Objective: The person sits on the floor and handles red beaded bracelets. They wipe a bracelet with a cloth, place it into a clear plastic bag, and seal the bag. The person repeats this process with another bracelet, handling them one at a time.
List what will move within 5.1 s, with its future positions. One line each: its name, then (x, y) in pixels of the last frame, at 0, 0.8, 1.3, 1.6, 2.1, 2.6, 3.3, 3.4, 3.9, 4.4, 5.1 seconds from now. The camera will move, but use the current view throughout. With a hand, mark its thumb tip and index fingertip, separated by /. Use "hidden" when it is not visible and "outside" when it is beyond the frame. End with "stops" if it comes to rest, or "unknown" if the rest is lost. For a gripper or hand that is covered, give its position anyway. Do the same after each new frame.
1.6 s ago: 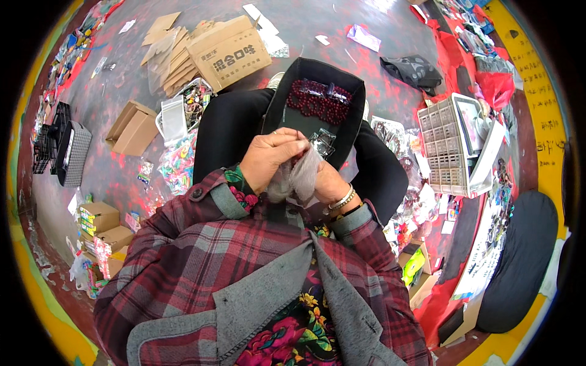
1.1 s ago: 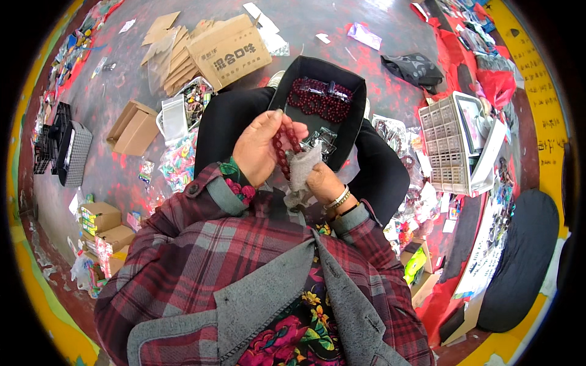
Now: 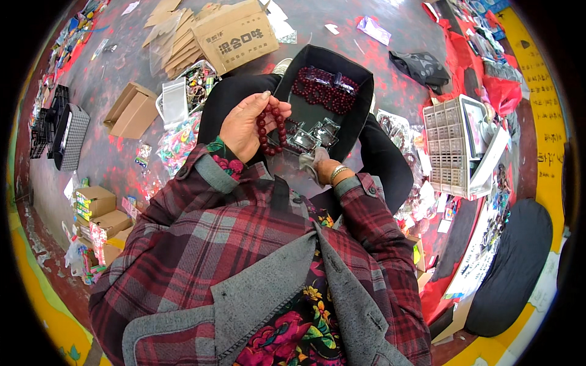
red beaded bracelet: (271, 130) (300, 138) (297, 143) (297, 156) (300, 159) (313, 150) (303, 148) (315, 145) (326, 143) (321, 147) (318, 149)
stack of clear plastic bags: (175, 101) (175, 101) (175, 101) (175, 101) (175, 101) (175, 101) (175, 101) (175, 101) (183, 105) (186, 103) (191, 88)
left hand: (262, 94)/(275, 101) (294, 113)/(305, 117) (294, 120)/(300, 121) (295, 124)/(301, 126) (296, 127)/(301, 128) (302, 129)/(306, 128) (291, 121)/(297, 120) (250, 95)/(259, 98) (175, 130)/(171, 134) (184, 123)/(178, 129) (183, 102)/(184, 102)
right hand: (322, 178)/(320, 176) (284, 152)/(313, 111) (289, 153)/(292, 143) (300, 146)/(292, 144) (309, 143)/(298, 132) (299, 160)/(303, 138) (297, 156)/(295, 147) (303, 153)/(304, 150) (319, 142)/(319, 143) (316, 145)/(316, 145) (311, 145)/(313, 148)

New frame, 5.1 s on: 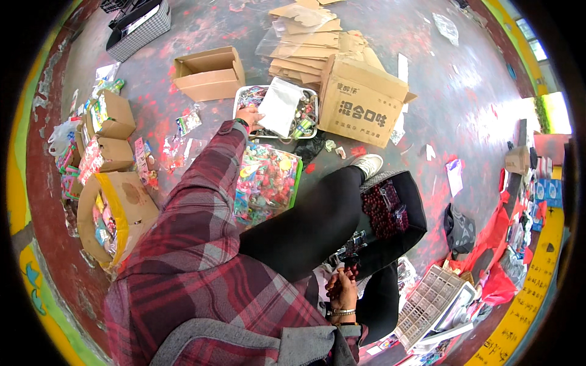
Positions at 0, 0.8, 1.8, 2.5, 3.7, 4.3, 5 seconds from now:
left hand: (263, 112)/(262, 110) (250, 115)/(247, 116) (264, 116)/(268, 119) (269, 129)/(270, 126) (272, 125)/(273, 120) (264, 123)/(261, 126) (261, 109)/(259, 107)

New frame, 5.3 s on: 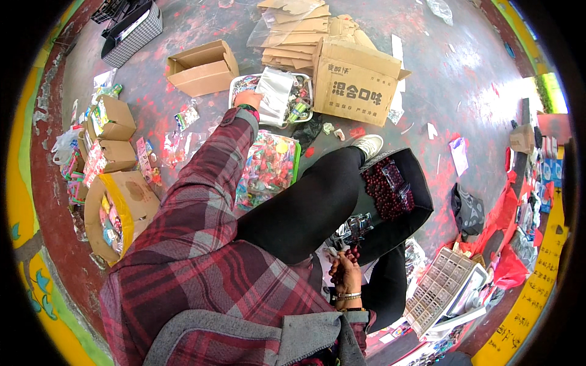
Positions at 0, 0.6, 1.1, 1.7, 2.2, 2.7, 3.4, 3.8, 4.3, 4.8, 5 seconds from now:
red beaded bracelet: (346, 260) (344, 261) (346, 260) (346, 260) (344, 259) (349, 262) (368, 281) (383, 310) (396, 322) (397, 315) (399, 315)
clear plastic bag: hidden hidden hidden (277, 95) (265, 99) (271, 109) (343, 281) (349, 291) (373, 293) (372, 291) (354, 296)
left hand: (262, 94)/(259, 97) (263, 102)/(264, 103) (263, 108)/(263, 108) (267, 118)/(266, 115) (255, 121)/(253, 118) (270, 113)/(270, 111) (327, 302)/(328, 293) (330, 280)/(332, 274) (345, 262)/(345, 256) (353, 268)/(350, 266) (362, 284)/(353, 285)
right hand: (342, 255)/(342, 254) (341, 255)/(340, 255) (342, 255)/(340, 254) (343, 254)/(342, 256) (341, 254)/(339, 255) (346, 256)/(345, 255) (378, 280)/(364, 263) (378, 303)/(380, 300) (397, 314)/(400, 312) (399, 307)/(399, 305) (399, 306)/(399, 305)

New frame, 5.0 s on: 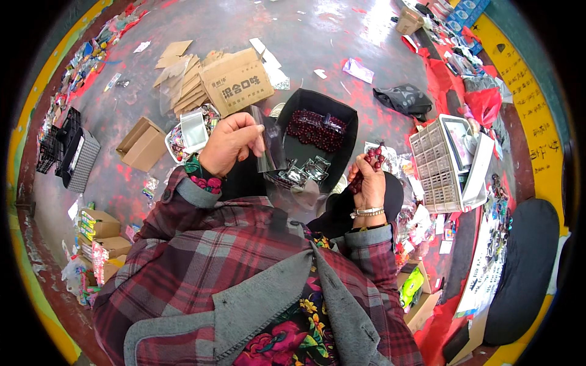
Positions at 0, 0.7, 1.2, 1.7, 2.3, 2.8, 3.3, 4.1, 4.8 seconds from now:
red beaded bracelet: (370, 165) (368, 161) (330, 119) (356, 111) (357, 116) (370, 112) (328, 117) (356, 108) (333, 117)
clear plastic bag: (270, 142) (259, 123) (298, 113) (317, 107) (316, 120) (317, 114) (311, 124) (317, 122) (312, 131)
left hand: (259, 126)/(257, 132) (251, 103)/(251, 110) (291, 89)/(293, 93) (303, 80)/(302, 82) (308, 95)/(308, 96) (300, 94)/(306, 96) (312, 104)/(320, 106) (308, 103)/(316, 103) (309, 116)/(309, 114)
right hand: (359, 157)/(360, 157) (357, 155)/(358, 156) (317, 120)/(324, 105) (345, 106)/(346, 105) (348, 111)/(348, 111) (361, 105)/(361, 105) (322, 117)/(322, 100) (340, 107)/(346, 101) (323, 121)/(328, 122)

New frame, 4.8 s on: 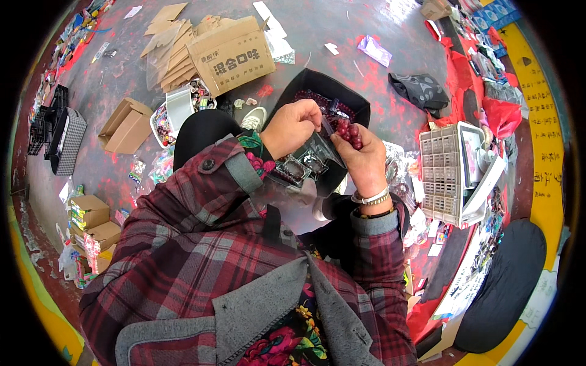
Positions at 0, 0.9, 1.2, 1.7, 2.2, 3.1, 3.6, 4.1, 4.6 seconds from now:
red beaded bracelet: (349, 134) (348, 134) (352, 134) (352, 136) (352, 146) (331, 161) (334, 167) (334, 160) (337, 156)
clear plastic bag: (319, 146) (320, 153) (322, 155) (324, 156) (321, 152) (322, 170) (329, 174) (328, 165) (329, 160)
left hand: (318, 126)/(317, 122) (308, 137)/(319, 132) (309, 138)/(318, 135) (314, 139)/(318, 137) (305, 133)/(300, 133) (319, 154)/(315, 152) (327, 162)/(324, 162) (329, 153)/(335, 155) (331, 144)/(330, 145)
right hand: (335, 137)/(341, 139) (337, 137)/(342, 138) (340, 138)/(345, 138) (342, 138)/(348, 137) (342, 152)/(337, 142) (336, 168)/(339, 161) (336, 170)/(346, 166) (351, 146)/(350, 142) (357, 147)/(358, 138)

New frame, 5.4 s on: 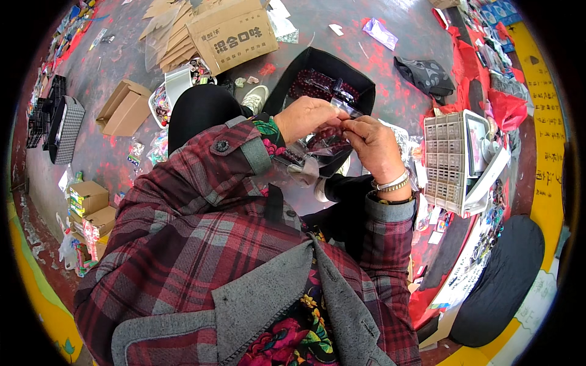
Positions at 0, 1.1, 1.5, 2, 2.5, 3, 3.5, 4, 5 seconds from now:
red beaded bracelet: (327, 141) (333, 78) (336, 73) (344, 84) (344, 141) (352, 97) (325, 104) (347, 124) (346, 127)
clear plastic bag: (328, 135) (328, 78) (334, 66) (337, 78) (345, 138) (352, 94) (318, 86) (344, 118) (340, 120)
left hand: (337, 109)/(346, 117) (278, 44)/(301, 38) (277, 40)/(300, 33) (281, 54)/(295, 55) (293, 69)/(300, 66) (318, 95)/(321, 110) (308, 75)/(319, 67) (336, 117)/(350, 109) (334, 109)/(344, 107)
right hand: (349, 134)/(345, 123) (351, 119)/(347, 110) (349, 114)/(347, 107) (368, 109)/(366, 110) (356, 135)/(358, 136) (375, 111)/(372, 113) (335, 120)/(331, 117) (366, 112)/(356, 107) (367, 115)/(360, 114)

